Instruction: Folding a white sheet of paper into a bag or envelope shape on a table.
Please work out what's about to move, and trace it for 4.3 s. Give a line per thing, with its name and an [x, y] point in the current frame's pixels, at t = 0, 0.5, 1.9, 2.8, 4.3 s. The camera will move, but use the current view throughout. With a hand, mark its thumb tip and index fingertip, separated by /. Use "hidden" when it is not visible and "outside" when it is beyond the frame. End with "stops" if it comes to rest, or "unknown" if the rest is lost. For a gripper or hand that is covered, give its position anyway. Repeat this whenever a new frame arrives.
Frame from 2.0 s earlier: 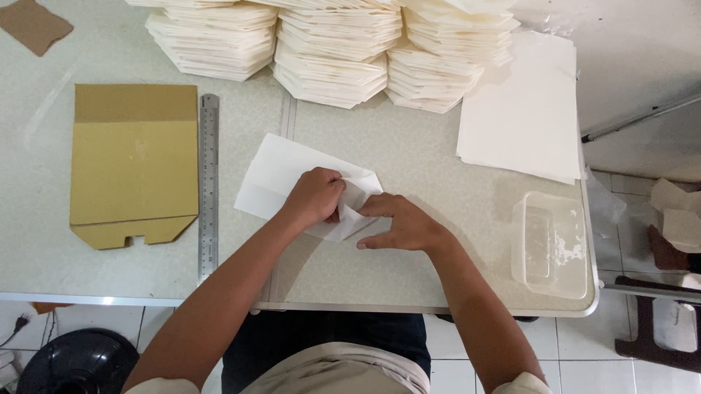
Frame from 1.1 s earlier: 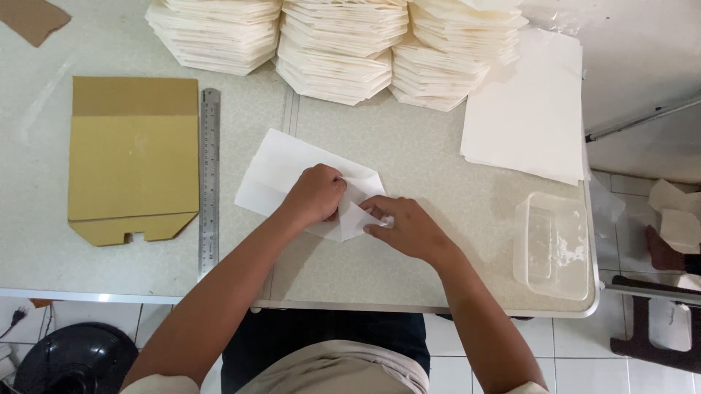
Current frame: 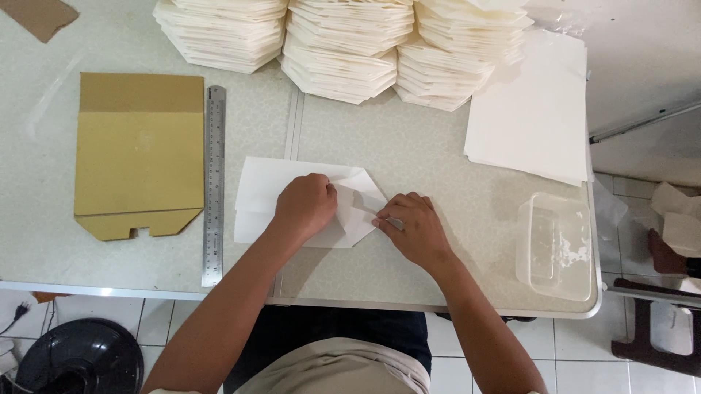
folded white paper bag: [309, 204] [307, 189] [306, 189] [303, 187] [299, 187]
left hand: [324, 190]/[325, 201] [331, 188]/[331, 200] [332, 186]/[328, 197] [336, 199]/[332, 187] [320, 192]/[319, 199]
right hand: [379, 220]/[377, 219] [373, 221]/[371, 221] [357, 179]/[357, 168] [348, 182]/[340, 179] [354, 206]/[352, 170]

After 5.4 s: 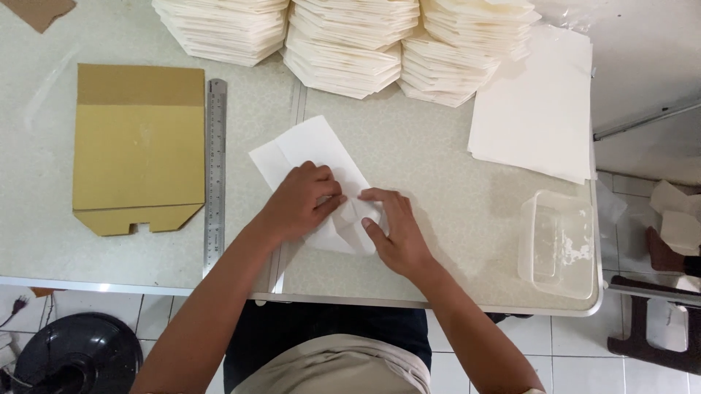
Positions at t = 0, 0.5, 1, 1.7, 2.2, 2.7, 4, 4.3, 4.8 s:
left hand: [343, 194]/[337, 203] [314, 197]/[324, 188] [342, 225]/[333, 212] [337, 209]/[331, 207] [322, 196]/[325, 203] [323, 194]/[325, 195] [316, 200]/[318, 204] [320, 203]/[320, 203] [322, 202]/[323, 200]
right hand: [367, 220]/[362, 200] [353, 218]/[347, 219] [347, 217]/[345, 219] [344, 214]/[346, 218] [347, 236]/[344, 216] [340, 260]/[345, 260] [384, 235]/[389, 240] [331, 255]/[351, 199] [346, 263]/[368, 202]

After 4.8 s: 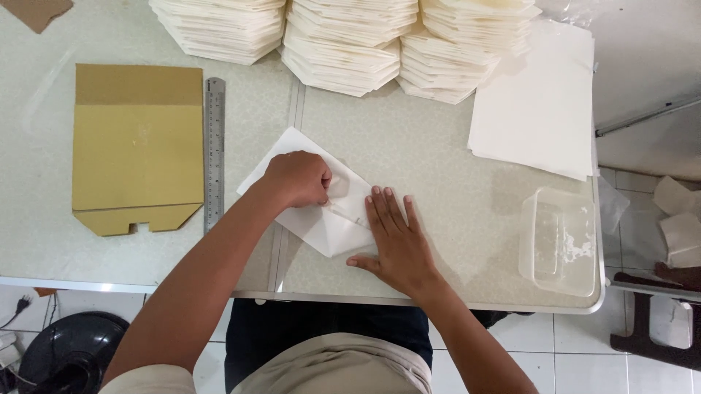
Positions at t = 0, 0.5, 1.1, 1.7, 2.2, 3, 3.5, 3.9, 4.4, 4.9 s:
right hand: [344, 261]/[366, 200] [349, 220]/[353, 226] [353, 236]/[362, 234] [326, 262]/[327, 214] [326, 281]/[327, 231] [351, 231]/[352, 215] [371, 244]/[365, 229] [373, 246]/[371, 230] [338, 232]/[341, 198] [329, 258]/[340, 202]

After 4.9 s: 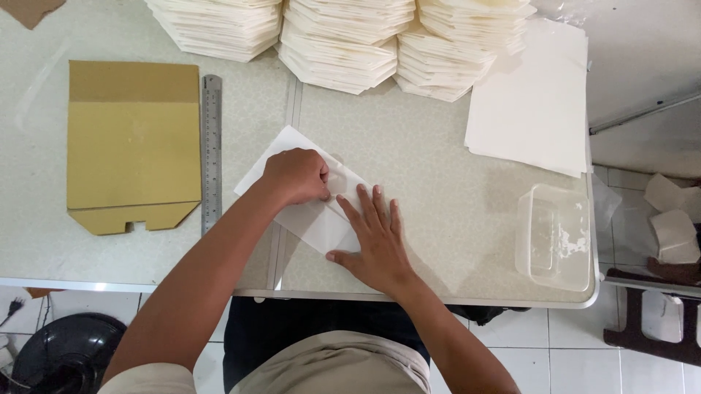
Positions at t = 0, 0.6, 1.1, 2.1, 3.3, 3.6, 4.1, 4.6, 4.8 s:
folded white paper bag: [314, 193] [314, 194] [313, 194] [315, 193] [321, 200] [317, 202] [318, 206] [325, 211] [336, 198]
left hand: [323, 191]/[319, 194] [321, 194]/[321, 194] [320, 195]/[328, 187] [322, 200]/[338, 201] [320, 219]/[311, 215] [310, 231]/[300, 230] [316, 230]/[308, 218] [318, 234]/[316, 231] [327, 220]/[323, 218]
right hand: [328, 255]/[338, 199] [378, 243]/[386, 190] [383, 245]/[375, 202] [365, 235]/[364, 238] [359, 232]/[361, 222] [356, 237]/[354, 223] [347, 236]/[346, 221] [351, 245]/[349, 235] [359, 230]/[359, 223]

